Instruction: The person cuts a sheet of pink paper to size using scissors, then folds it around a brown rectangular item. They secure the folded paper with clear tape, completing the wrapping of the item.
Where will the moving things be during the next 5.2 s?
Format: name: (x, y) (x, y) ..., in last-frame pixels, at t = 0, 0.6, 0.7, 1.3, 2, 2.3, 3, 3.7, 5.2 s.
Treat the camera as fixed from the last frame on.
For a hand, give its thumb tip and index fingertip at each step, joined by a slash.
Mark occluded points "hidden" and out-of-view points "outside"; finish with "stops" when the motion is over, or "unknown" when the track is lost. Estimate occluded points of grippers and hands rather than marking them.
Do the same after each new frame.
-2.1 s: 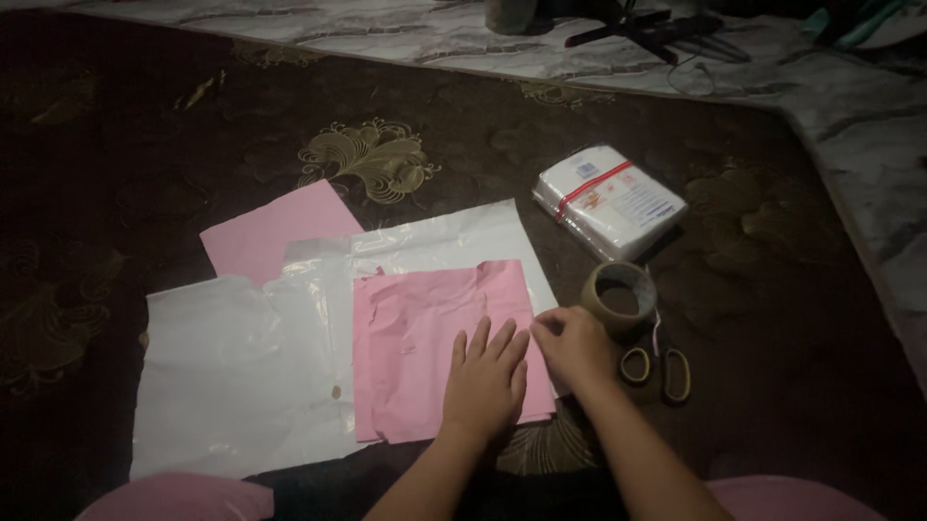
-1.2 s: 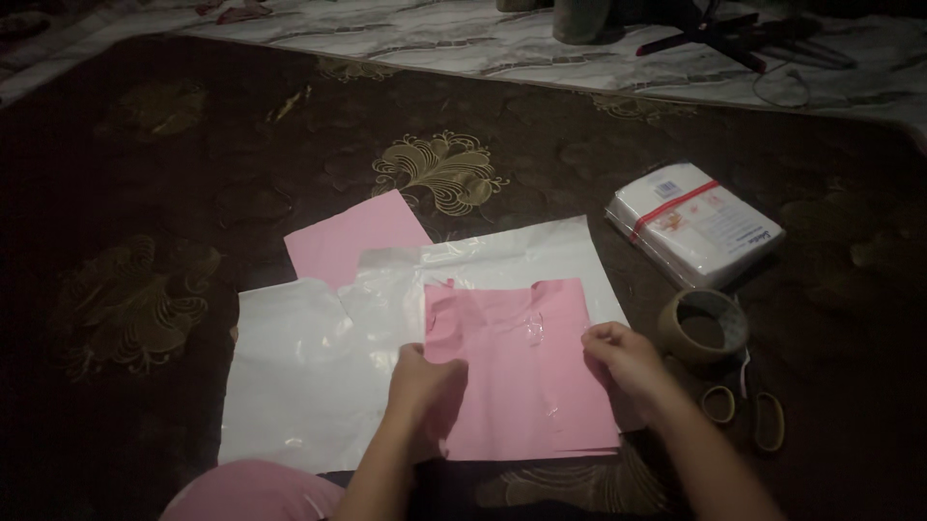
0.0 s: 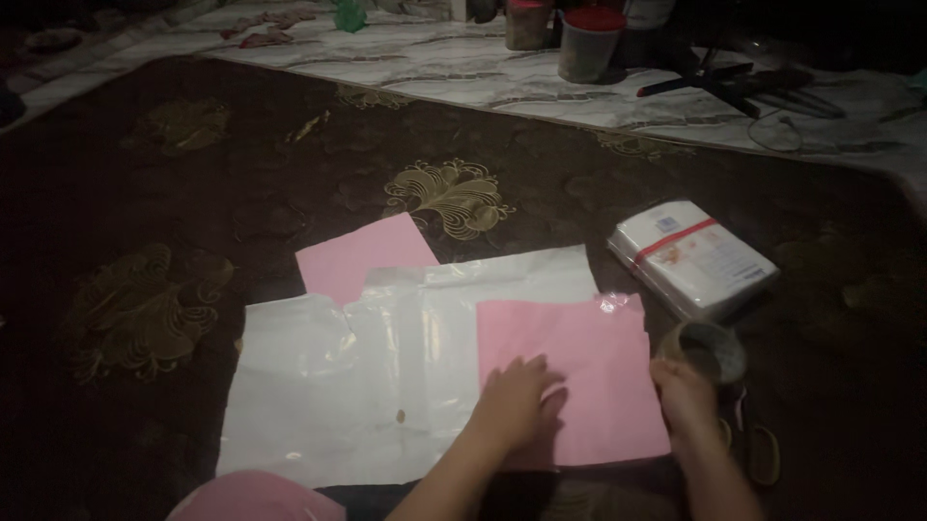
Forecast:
large creased pink paper sheet: (568, 382) (577, 382) (581, 377) (577, 383) (576, 380) (585, 372) (579, 384) (576, 387) (470, 385)
left hand: (566, 407)/(563, 379) (534, 385)/(536, 360) (542, 394)/(538, 356) (513, 339)/(507, 307) (506, 323)/(506, 294) (510, 337)/(521, 308) (525, 383)/(520, 346) (567, 470)/(559, 454) (373, 364)/(379, 343)
right hand: (646, 357)/(638, 362) (560, 362)/(559, 351) (536, 358)/(531, 344) (553, 344)/(553, 321) (552, 342)/(553, 316) (520, 383)/(511, 357) (581, 344)/(585, 342) (646, 367)/(640, 373) (451, 410)/(466, 381)

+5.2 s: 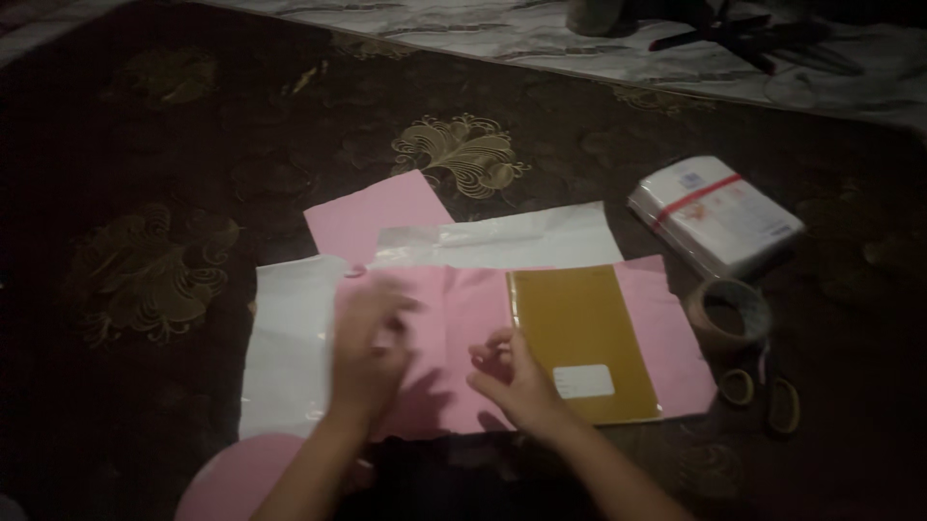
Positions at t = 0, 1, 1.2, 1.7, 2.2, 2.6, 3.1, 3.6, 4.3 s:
large creased pink paper sheet: (500, 349) (494, 345) (488, 345) (499, 345) (484, 346) (500, 331) (492, 302) (540, 199) (481, 352)
brown notebook with white label: (582, 344) (573, 341) (573, 324) (520, 334) (644, 327) (761, 287) (811, 262) (879, 257) (814, 247)
left hand: (399, 328)/(407, 305) (466, 349)/(445, 294) (460, 336)/(434, 297) (459, 330)/(469, 328) (593, 314)/(595, 294) (475, 303)/(483, 290) (482, 226)/(498, 224) outside (456, 355)/(458, 305)
right hand: (476, 375)/(489, 346) (618, 336)/(667, 326) (607, 318)/(632, 307) (510, 337)/(529, 333) (665, 325)/(705, 300) (801, 286)/(813, 286) (839, 264)/(840, 265) (874, 259)/(884, 251) (840, 257)/(872, 231)

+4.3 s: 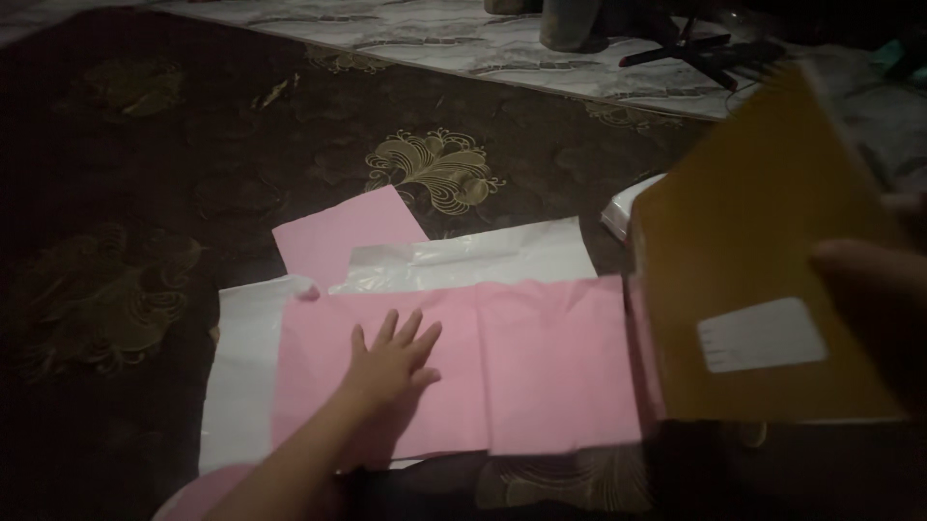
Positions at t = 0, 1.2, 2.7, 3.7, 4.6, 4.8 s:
large creased pink paper sheet: (461, 370) (429, 371) (429, 371) (431, 363) (408, 363) (405, 360)
brown notebook with white label: (760, 268) (516, 360) (514, 373) (514, 368) (498, 370) (496, 361)
left hand: (435, 375)/(437, 324) (480, 372)/(469, 342) (479, 393)/(466, 354) (530, 396)/(534, 353) (555, 341)/(571, 317) (550, 329)/(561, 303)
right hand: (785, 276)/(814, 251) (545, 379)/(586, 352) (555, 378)/(586, 373) (595, 372)/(628, 351) (514, 414)/(542, 391) (522, 410)/(537, 385)

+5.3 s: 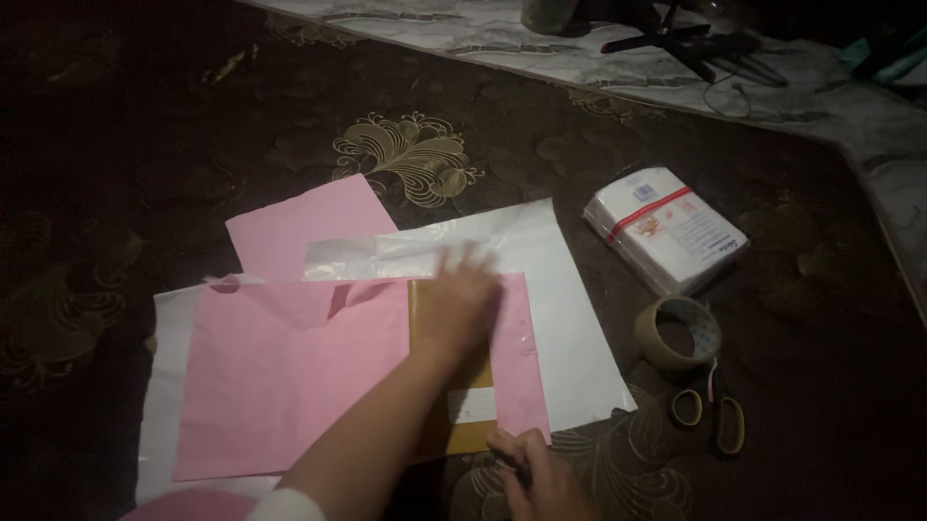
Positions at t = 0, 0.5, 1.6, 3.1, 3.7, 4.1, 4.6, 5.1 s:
small piece of clear tape: (527, 344) (527, 344) (512, 360) hidden (522, 340) (522, 351) (524, 333) (527, 313)
left hand: (490, 297)/(489, 284) (502, 338)/(504, 303) (490, 388)/(493, 367) (490, 388)/(484, 354) (491, 390)/(493, 344) (502, 370)/(490, 363) (521, 370)/(502, 312) (519, 370)/(499, 313)
right hand: (505, 469)/(516, 456) (514, 293)/(544, 272) (514, 361)/(513, 359) (507, 341)/(523, 333) (571, 334)/(575, 321) (524, 355)/(525, 352) (526, 338)/(530, 344) (536, 299)/(533, 306)

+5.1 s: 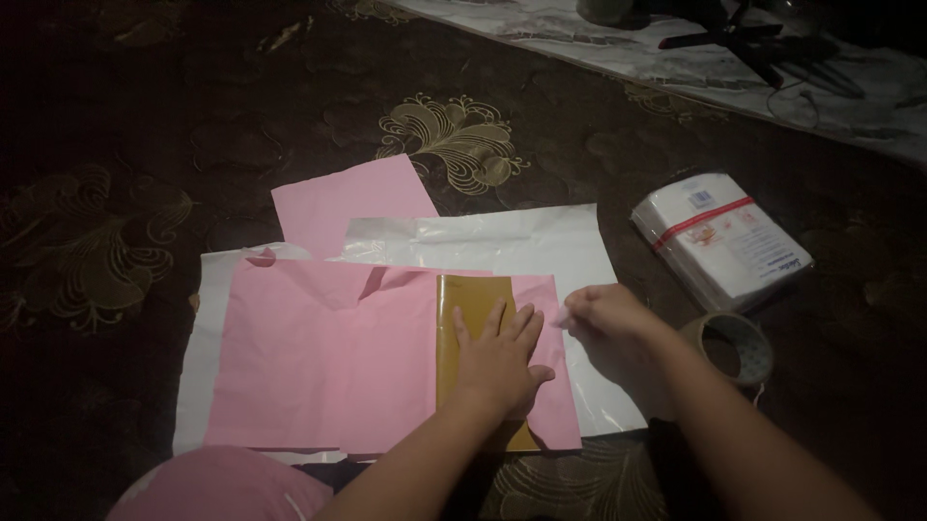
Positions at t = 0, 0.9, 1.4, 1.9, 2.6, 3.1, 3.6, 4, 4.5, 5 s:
large creased pink paper sheet: (392, 357) (395, 355) (388, 350) (402, 376) (401, 362) (407, 361) (393, 364) (392, 367) (389, 361) (405, 364)
brown notebook with white label: (482, 362) (487, 363) (484, 358) (494, 381) (476, 360) (504, 368) (509, 372) (502, 375) (501, 367) (493, 372)
small piece of clear tape: (561, 317) (513, 305) (511, 338) (516, 352) (516, 352) hidden hidden hidden hidden hidden
left hand: (550, 373)/(534, 313) (520, 362)/(494, 283) (484, 326)/(468, 275) (339, 358)/(277, 318) (371, 315)/(361, 317) (442, 346)/(441, 359) (470, 370)/(471, 359) (479, 381)/(474, 331) (487, 398)/(471, 322) (413, 343)/(403, 303)
right hand: (572, 303)/(568, 310) (507, 303)/(513, 303) (520, 309)/(520, 285) (510, 371)/(552, 321) (538, 336)/(557, 322) (558, 335)/(569, 334) (538, 345)/(540, 331) (547, 359)/(558, 321) (502, 328)/(517, 291) (475, 366)/(493, 321)

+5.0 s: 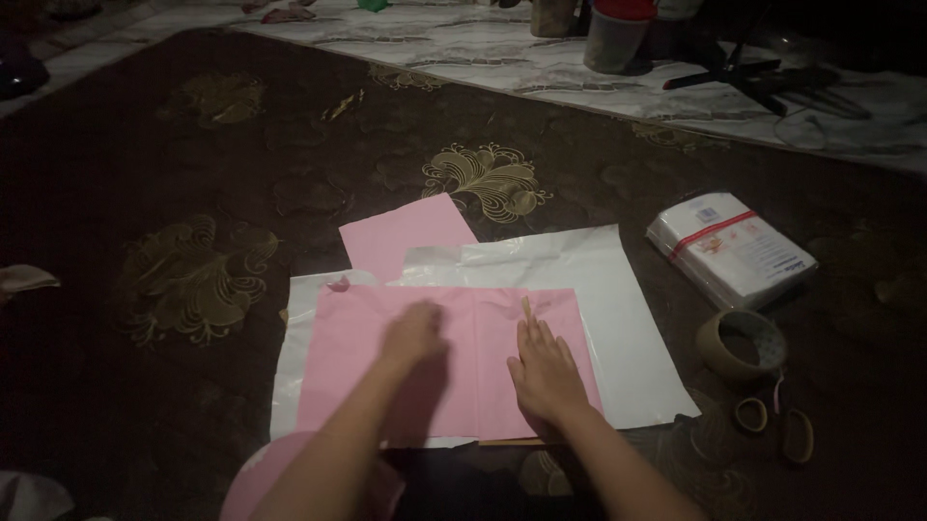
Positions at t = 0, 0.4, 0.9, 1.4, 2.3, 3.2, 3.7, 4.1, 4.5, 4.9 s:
large creased pink paper sheet: (449, 363) (455, 360) (492, 329) (557, 361) (570, 366) (544, 363) (556, 367) (551, 363) (556, 363) (551, 355)
left hand: (456, 344)/(445, 311) (356, 352)/(308, 332) (458, 271)/(459, 284) (572, 352)/(574, 348) (542, 379)/(529, 335) (523, 458)/(538, 404) (523, 449)/(522, 438) (522, 444)/(518, 447) (518, 440)/(513, 443) (527, 389)/(519, 345)
right hand: (511, 363)/(525, 323) (511, 355)/(525, 314) (529, 319)/(524, 318) (595, 292)/(567, 312) (508, 334)/(501, 309) (552, 326)/(557, 294) (568, 464)/(550, 412) (566, 449)/(552, 419) (566, 448)/(553, 416) (565, 402)/(560, 398)

